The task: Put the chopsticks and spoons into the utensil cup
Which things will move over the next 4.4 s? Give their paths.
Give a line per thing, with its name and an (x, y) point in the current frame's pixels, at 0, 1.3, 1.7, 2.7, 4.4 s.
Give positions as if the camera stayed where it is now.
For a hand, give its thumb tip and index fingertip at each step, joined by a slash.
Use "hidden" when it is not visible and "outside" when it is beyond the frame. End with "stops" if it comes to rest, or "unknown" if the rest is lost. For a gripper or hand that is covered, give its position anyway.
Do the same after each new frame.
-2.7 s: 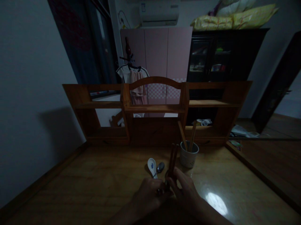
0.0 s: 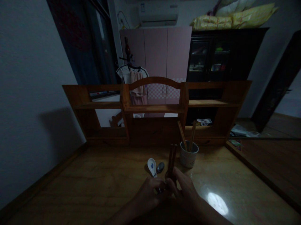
pair of dark brown chopsticks: (171, 166) (169, 166) (169, 167) (169, 166) (202, 141)
right hand: (169, 181)/(169, 182) (171, 181)/(166, 175) (172, 182)/(167, 177) (171, 181)/(166, 176) (214, 127)/(218, 133)

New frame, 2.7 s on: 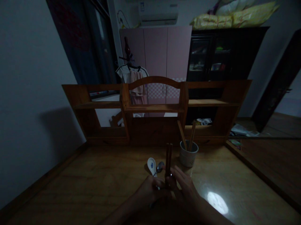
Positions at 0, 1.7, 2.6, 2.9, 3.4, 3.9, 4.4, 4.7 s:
pair of dark brown chopsticks: (168, 166) (201, 141) stops
large metal spoon: hidden (161, 185) (161, 185) (161, 185) (161, 185) (166, 179) (165, 182) (167, 178)
left hand: (172, 195)/(172, 198) (170, 187)/(171, 194) (170, 187)/(170, 195) (170, 186)/(171, 195) (160, 168)/(161, 169) (161, 182)/(164, 183) (159, 187)/(162, 186) (164, 184)/(165, 185)
right hand: (171, 180)/(166, 176) (214, 127)/(218, 133) (200, 138)/(203, 145) (200, 139)/(200, 140) (200, 155)/(196, 147) (176, 170)/(172, 173) (174, 176)/(171, 179) (176, 169)/(172, 165)

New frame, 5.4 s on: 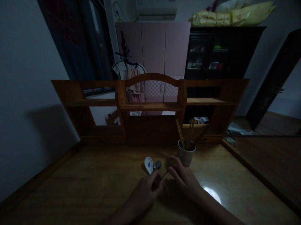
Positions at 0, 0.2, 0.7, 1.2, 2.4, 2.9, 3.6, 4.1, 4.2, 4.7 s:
left hand: (164, 182)/(164, 183) (163, 179)/(163, 183) (163, 180)/(162, 185) (167, 183)/(161, 190) (164, 187)/(165, 188) (164, 185)/(165, 186) (163, 183)/(165, 184) (162, 183)/(166, 184) (163, 184)/(165, 185) (162, 179)/(164, 181)
right hand: (172, 169)/(170, 158) (173, 170)/(170, 157) (174, 168)/(171, 164) (178, 170)/(173, 167) (179, 170)/(174, 165) (179, 171)/(173, 165) (180, 170)/(174, 164) (180, 171)/(175, 165) (180, 171)/(175, 165) (177, 166)/(175, 157)

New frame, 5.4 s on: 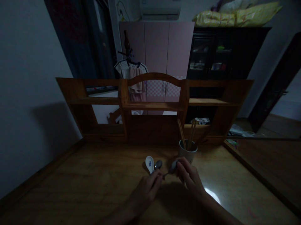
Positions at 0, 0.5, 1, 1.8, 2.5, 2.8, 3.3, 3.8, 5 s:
large metal spoon: (167, 173) (168, 174) (167, 175) (168, 172) (201, 146) (195, 149) stops
left hand: (162, 177)/(164, 182) (162, 179)/(165, 182) (162, 178)/(166, 181) (160, 174)/(164, 180) (159, 174)/(163, 170) (160, 177)/(163, 171) (158, 172)/(161, 169) (154, 171)/(155, 169) (153, 173)/(154, 173)
right hand: (179, 165)/(175, 167) (179, 165)/(176, 169) (179, 166)/(176, 169) (182, 162)/(179, 167) (212, 142)/(210, 143) (200, 146)/(199, 148) (199, 148)/(198, 149) (207, 139)/(205, 134) (169, 172)/(164, 162)

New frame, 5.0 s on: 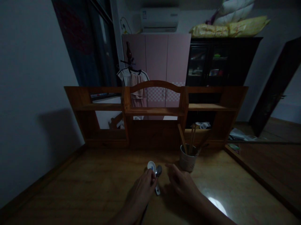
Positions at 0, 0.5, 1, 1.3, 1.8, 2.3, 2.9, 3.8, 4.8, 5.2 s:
small metal spoon: (157, 174) (158, 174) (158, 177) (161, 177) (163, 175) (163, 176) (163, 180) (166, 173) (164, 168) (165, 170)
left hand: (155, 178)/(156, 179) (156, 180)/(157, 181) (156, 184)/(156, 184) (157, 183)/(158, 183) (160, 181)/(160, 183) (160, 182)/(160, 183) (161, 182)/(160, 183) (161, 176)/(163, 184) (158, 172)/(159, 175) (160, 174)/(159, 174)
right hand: (171, 177)/(166, 167) (170, 176)/(165, 169) (170, 177)/(165, 168) (170, 178)/(165, 169) (170, 177)/(165, 168) (170, 178)/(166, 167) (169, 174)/(169, 175) (173, 169)/(172, 169) (174, 168)/(173, 166) (177, 166)/(174, 163)

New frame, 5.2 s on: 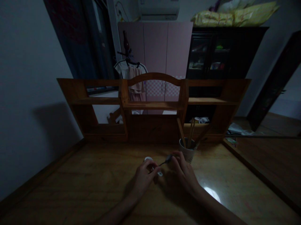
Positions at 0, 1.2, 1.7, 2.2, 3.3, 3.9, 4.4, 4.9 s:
small metal spoon: (164, 162) (163, 162) (163, 160) (164, 163) (162, 166) (217, 129) (201, 134) (199, 134)
white ceramic spoon: (151, 164) (151, 164) (151, 164) (151, 164) (151, 164) (150, 171) hidden hidden
left hand: (159, 167)/(158, 167) (158, 167)/(158, 167) (157, 167)/(158, 166) (158, 170)/(160, 169) (156, 169)/(159, 167) (149, 161)/(151, 160) unknown
right hand: (175, 159)/(173, 156) (175, 159)/(172, 155) (175, 159)/(172, 155) (175, 159)/(171, 158) (172, 162)/(170, 166) (234, 123)/(228, 126) (207, 126)/(207, 131) (206, 125)/(205, 127)

